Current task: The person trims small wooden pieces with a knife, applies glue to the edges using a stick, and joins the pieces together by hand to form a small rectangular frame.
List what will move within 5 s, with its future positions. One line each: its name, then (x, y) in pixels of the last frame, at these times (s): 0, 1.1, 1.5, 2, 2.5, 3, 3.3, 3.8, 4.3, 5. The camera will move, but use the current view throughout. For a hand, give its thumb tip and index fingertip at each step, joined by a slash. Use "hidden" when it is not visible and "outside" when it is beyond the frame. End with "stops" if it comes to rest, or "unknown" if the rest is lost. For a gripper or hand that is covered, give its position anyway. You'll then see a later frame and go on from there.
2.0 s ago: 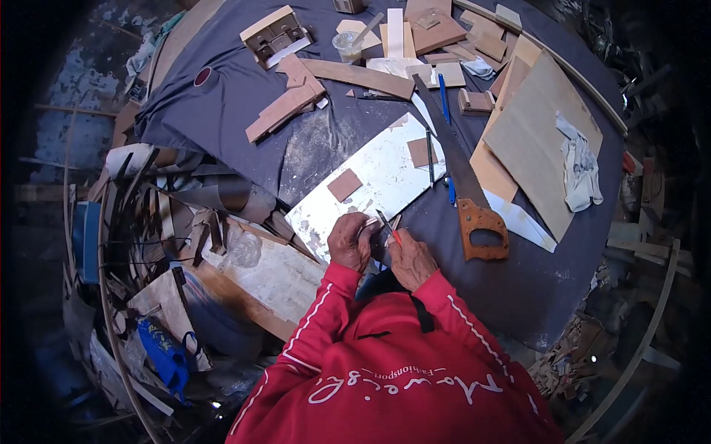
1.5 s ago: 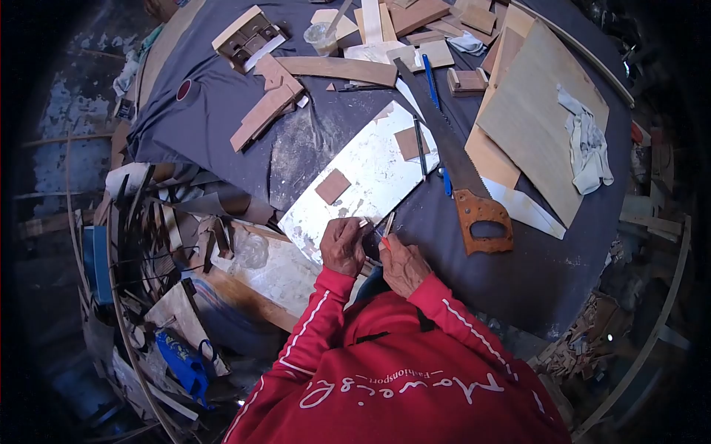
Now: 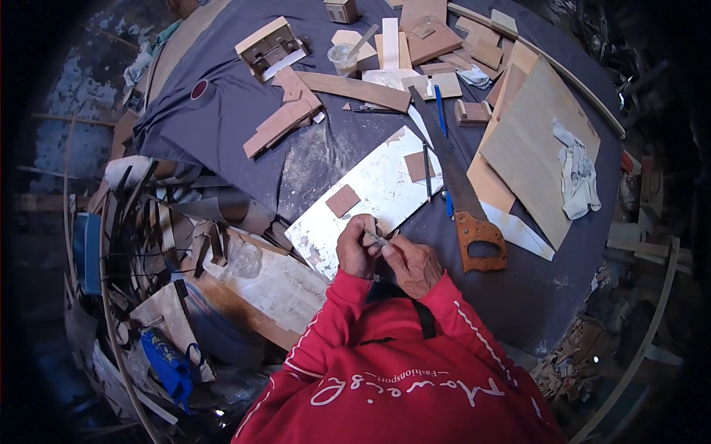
red utility knife: (384, 244) (389, 246) (383, 252) (405, 218) (398, 228) (396, 234) (401, 228) (401, 218) (382, 229) (394, 218)
small notched plywood piece: (370, 228) (358, 244) (359, 242) (360, 238) (366, 240) (370, 238) (362, 230) (367, 238) (363, 234) (359, 235)
left hand: (357, 220)/(371, 221) (351, 224)/(359, 236) (350, 223)/(357, 236) (346, 221)/(350, 225) (345, 225)/(351, 217) (356, 235)/(358, 223) (350, 230)/(352, 222) (363, 239)/(368, 225) (345, 230)/(357, 220) (355, 230)/(351, 216)
right hand: (387, 249)/(390, 250) (378, 251)/(391, 246) (372, 258)/(389, 254) (400, 224)/(400, 236) (376, 242)/(377, 244) (384, 228)/(374, 239) (375, 228)/(376, 235) (380, 219)/(385, 234) (382, 232)/(397, 238) (382, 225)/(379, 237)

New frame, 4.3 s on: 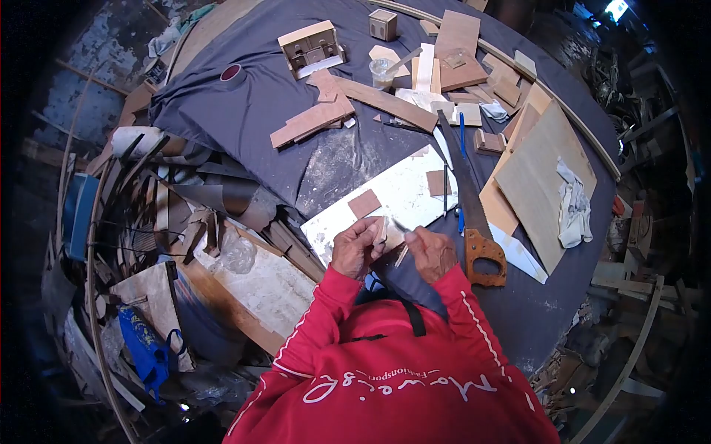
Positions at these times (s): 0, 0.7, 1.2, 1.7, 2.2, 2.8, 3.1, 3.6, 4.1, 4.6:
red utility knife: (407, 232) (419, 224) (404, 231) (414, 234) (466, 231) (510, 257) (509, 259) (509, 254) stops
small notched plywood piece: (389, 234) (386, 234) (390, 240) (394, 237) (396, 221) (419, 191) (416, 188) (411, 185) (410, 190) (412, 193)
left hand: (374, 228)/(384, 221) (384, 229)/(379, 216) (381, 231)/(380, 225) (381, 235)/(382, 227) (392, 219)/(389, 208) (414, 190)/(410, 181) (411, 189)/(408, 179) (404, 185)/(400, 177) (405, 191)/(401, 183) (407, 192)/(403, 184)
right hand: (408, 234)/(417, 243) (408, 228)/(401, 240) (406, 235)/(412, 243) (416, 238)/(420, 250) (453, 229)/(459, 237) (500, 262)/(510, 258) (498, 265)/(510, 258) stops

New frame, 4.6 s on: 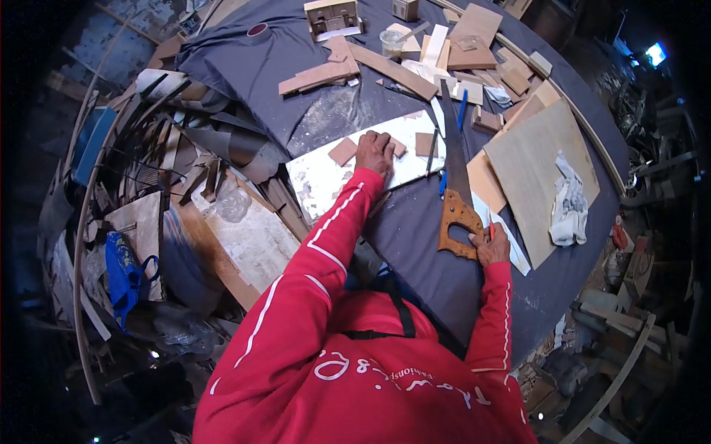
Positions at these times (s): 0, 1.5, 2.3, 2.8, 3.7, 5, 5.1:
red utility knife: (492, 230) (497, 250) (506, 246) (500, 242) (495, 249) (406, 182) (407, 185)
small notched plywood piece: (397, 148) (401, 151) (403, 151) (402, 151) (404, 154) (339, 135) (351, 141)
left hand: (392, 146)/(390, 138) (393, 148)/(390, 140) (388, 151)/(388, 145) (393, 149)/(389, 143) (395, 150)/(392, 141) (328, 127)/(333, 116) (342, 134)/(347, 122)
right hand: (473, 237)/(487, 235) (481, 240)/(486, 245) (492, 237)/(490, 242) (492, 235)/(486, 243) (484, 239)/(496, 246) (393, 175)/(406, 175) (395, 179)/(409, 176)

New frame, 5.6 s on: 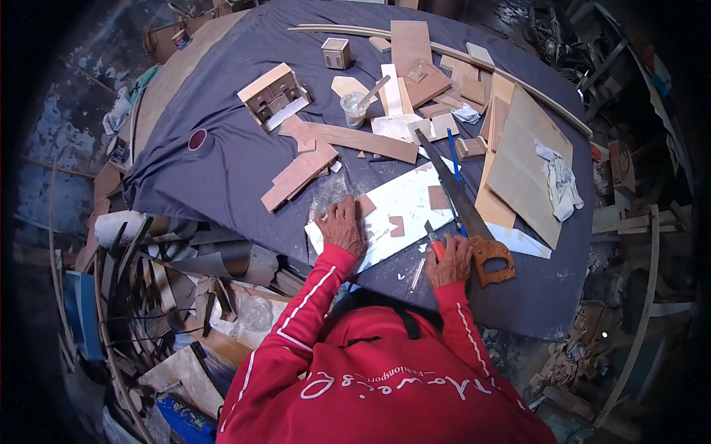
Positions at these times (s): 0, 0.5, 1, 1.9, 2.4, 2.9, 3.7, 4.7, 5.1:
red utility knife: (437, 246) (444, 260) stops
small notched plywood piece: (397, 226) (394, 222) (389, 220) (381, 213) (381, 214) (374, 223) (373, 228) stops
small square plywood piece: (363, 205) (358, 195) (369, 215) (373, 222) stops
left hand: (361, 223)/(349, 197) (357, 205)/(348, 177) (353, 225)/(351, 197) (368, 232)/(357, 203) (376, 226)/(361, 206) (369, 222)/(372, 212) (368, 224)/(375, 211) (369, 216)/(374, 211) (366, 213)/(371, 213)
right hand: (436, 250)/(447, 237) (395, 230)/(403, 220) (394, 221)/(392, 204) (380, 214)/(382, 205) (381, 216)/(384, 208) (386, 215)/(381, 203) (385, 218)/(380, 210) (385, 218)/(379, 213) (384, 217)/(377, 207)

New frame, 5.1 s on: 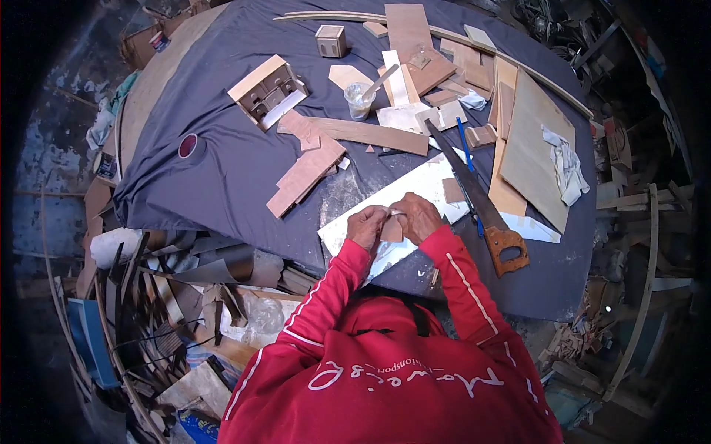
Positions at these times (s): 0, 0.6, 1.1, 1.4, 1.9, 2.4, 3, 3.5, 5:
small notched plywood piece: (392, 229) (393, 219) (406, 216) (401, 212) (403, 212) (400, 215) (403, 221) (398, 220) (353, 223)
small square plywood piece: (387, 215) (387, 203) (397, 204) (389, 212) (390, 215) (389, 212) (388, 216) (384, 217) (374, 209)
left hand: (383, 212)/(387, 211) (378, 202)/(386, 200) (386, 208)/(392, 200) (382, 213)/(387, 206) (393, 220)/(398, 204) (396, 223)/(384, 196) (398, 232)/(380, 200) (393, 232)/(374, 201) (369, 229)/(331, 187)
right hand: (402, 216)/(394, 205) (398, 221)/(397, 217) (415, 213)/(411, 207) (405, 222)/(406, 213) (405, 223)/(407, 209) (406, 230)/(404, 210) (407, 233)/(402, 214) (407, 230)/(398, 215) (386, 212)/(381, 190)

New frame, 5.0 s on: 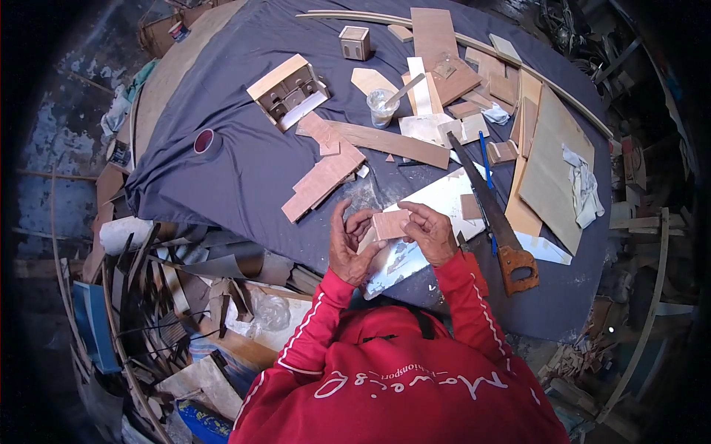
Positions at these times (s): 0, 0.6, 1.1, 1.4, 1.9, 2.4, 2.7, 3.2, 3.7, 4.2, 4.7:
small notched plywood piece: (370, 238) (369, 239) hidden hidden hidden hidden hidden hidden (421, 216) stops
small square plywood piece: (391, 224) (388, 218) (360, 218) (306, 222) (258, 221) (374, 205) (395, 207) (422, 218) (436, 222) (448, 228) (448, 228)
tiny thin wood strip: hidden hidden hidden hidden (326, 143) (391, 210) (394, 213) (404, 217) (412, 219) (421, 222) (410, 237)
left hand: (385, 245)/(350, 199) (389, 246)/(362, 203) (363, 240)/(353, 217) (336, 242)/(322, 222) (317, 244)/(301, 225) (368, 229)/(356, 207) (375, 228)/(365, 206) (380, 236)/(375, 212) (388, 236)/(381, 213) (393, 243)/(389, 206) (400, 248)/(403, 237)
right hand: (403, 227)/(399, 204) (403, 225)/(398, 209) (399, 189)/(399, 181) (345, 155)/(343, 143) (333, 149)/(337, 143) (395, 206)/(393, 208) (398, 223)/(401, 210) (402, 236)/(402, 207) (429, 222)/(432, 205) (421, 229)/(423, 221) (446, 262)/(449, 245)

